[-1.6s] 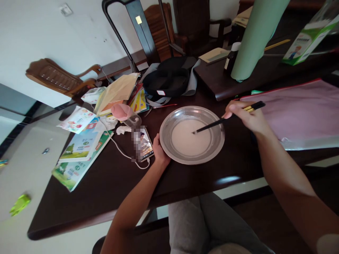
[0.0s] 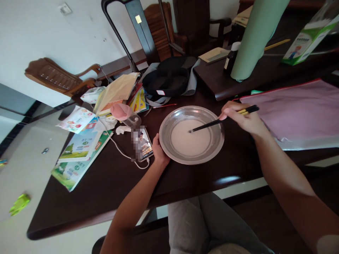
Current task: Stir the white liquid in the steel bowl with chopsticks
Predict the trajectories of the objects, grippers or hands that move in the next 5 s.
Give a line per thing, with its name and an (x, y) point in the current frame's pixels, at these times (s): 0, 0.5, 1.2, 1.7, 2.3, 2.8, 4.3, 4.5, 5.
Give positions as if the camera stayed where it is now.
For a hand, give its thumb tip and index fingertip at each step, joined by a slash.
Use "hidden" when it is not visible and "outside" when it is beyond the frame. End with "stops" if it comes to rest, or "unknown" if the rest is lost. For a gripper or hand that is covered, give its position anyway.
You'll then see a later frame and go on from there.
pair of black chopsticks with gold bands: (224, 120) (229, 121) (220, 120) (228, 120) (215, 127) (217, 122) (222, 126) (217, 122) (226, 119)
right hand: (222, 111)/(220, 121) (227, 108)/(224, 121) (219, 112)/(217, 121) (226, 108)/(223, 121) (215, 120)/(214, 127) (217, 115)/(215, 123) (221, 115)/(219, 126) (218, 114)/(215, 122) (226, 108)/(222, 120)

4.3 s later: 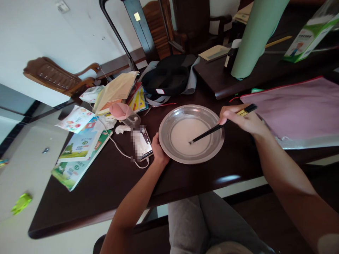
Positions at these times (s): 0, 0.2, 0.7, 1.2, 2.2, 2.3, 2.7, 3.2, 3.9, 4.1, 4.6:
pair of black chopsticks with gold bands: (222, 125) (218, 121) (227, 118) (229, 118) (219, 125) (215, 122) (215, 125) (216, 123) (224, 124) (218, 119) (226, 116)
right hand: (221, 113)/(219, 124) (218, 113)/(216, 121) (226, 106)/(223, 119) (227, 105)/(224, 119) (219, 115)/(217, 125) (216, 117)/(214, 124) (216, 118)/(214, 126) (217, 116)/(214, 123) (222, 111)/(220, 124) (219, 112)/(216, 120) (226, 106)/(221, 117)

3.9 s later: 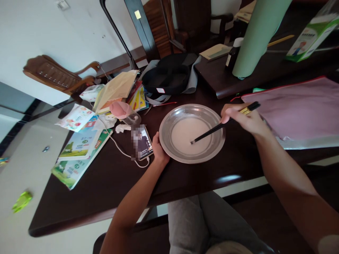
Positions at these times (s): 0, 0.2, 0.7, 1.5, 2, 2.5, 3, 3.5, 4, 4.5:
pair of black chopsticks with gold bands: (225, 123) (219, 119) (227, 116) (219, 119) (225, 117) (230, 116) (229, 119) (224, 123) (218, 124) (216, 121)
right hand: (224, 111)/(221, 123) (220, 112)/(217, 119) (227, 105)/(222, 117) (220, 112)/(217, 120) (223, 108)/(221, 118) (228, 104)/(224, 118) (227, 106)/(224, 120) (223, 111)/(220, 122) (218, 115)/(216, 124) (217, 115)/(215, 122)

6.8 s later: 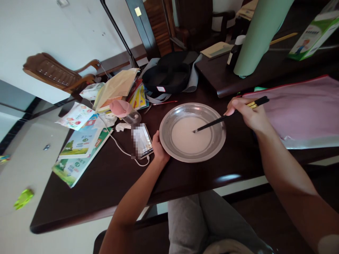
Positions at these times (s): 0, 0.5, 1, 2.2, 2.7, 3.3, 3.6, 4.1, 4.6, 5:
pair of black chopsticks with gold bands: (231, 116) (228, 121) (218, 123) (223, 124) (219, 125) (230, 116) (218, 119) (225, 115) (232, 116) (232, 116)
right hand: (229, 102)/(226, 116) (225, 108)/(224, 121) (219, 114)/(217, 123) (221, 113)/(220, 123) (219, 114)/(218, 123) (227, 105)/(225, 117) (219, 112)/(217, 120) (224, 106)/(222, 117) (229, 103)/(226, 117) (229, 104)/(226, 117)

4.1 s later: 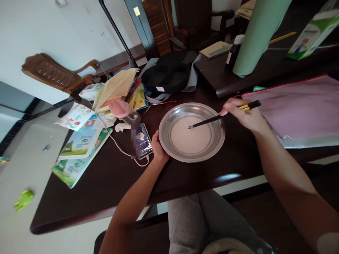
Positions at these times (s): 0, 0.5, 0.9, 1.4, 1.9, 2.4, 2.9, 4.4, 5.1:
pair of black chopsticks with gold bands: (225, 115) (231, 116) (231, 116) (228, 120) (218, 125) (214, 122) (222, 118) (215, 124) (224, 123)
left hand: (159, 129)/(165, 132) (159, 129)/(165, 132) (160, 129)/(165, 132) (159, 129)/(164, 132) (159, 129)/(164, 132) (158, 129)/(164, 131) (163, 122)/(165, 123) stops
right hand: (223, 105)/(221, 116) (228, 102)/(225, 116) (228, 103)/(225, 117) (225, 107)/(223, 121) (217, 115)/(216, 124) (215, 117)/(214, 124) (223, 107)/(221, 118) (218, 115)/(216, 124) (223, 110)/(222, 122)

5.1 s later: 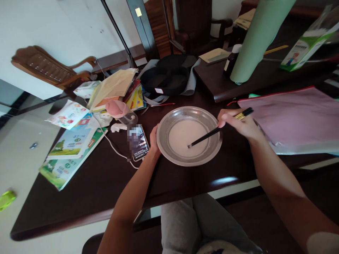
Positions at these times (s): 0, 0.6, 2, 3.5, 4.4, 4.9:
pair of black chopsticks with gold bands: (221, 128) (219, 121) (220, 128) (226, 124) (216, 129) (214, 126)
right hand: (221, 116)/(219, 127) (220, 113)/(217, 122) (220, 116)/(218, 127) (225, 111)/(223, 124) (217, 119)/(216, 128) (216, 118)/(214, 127)

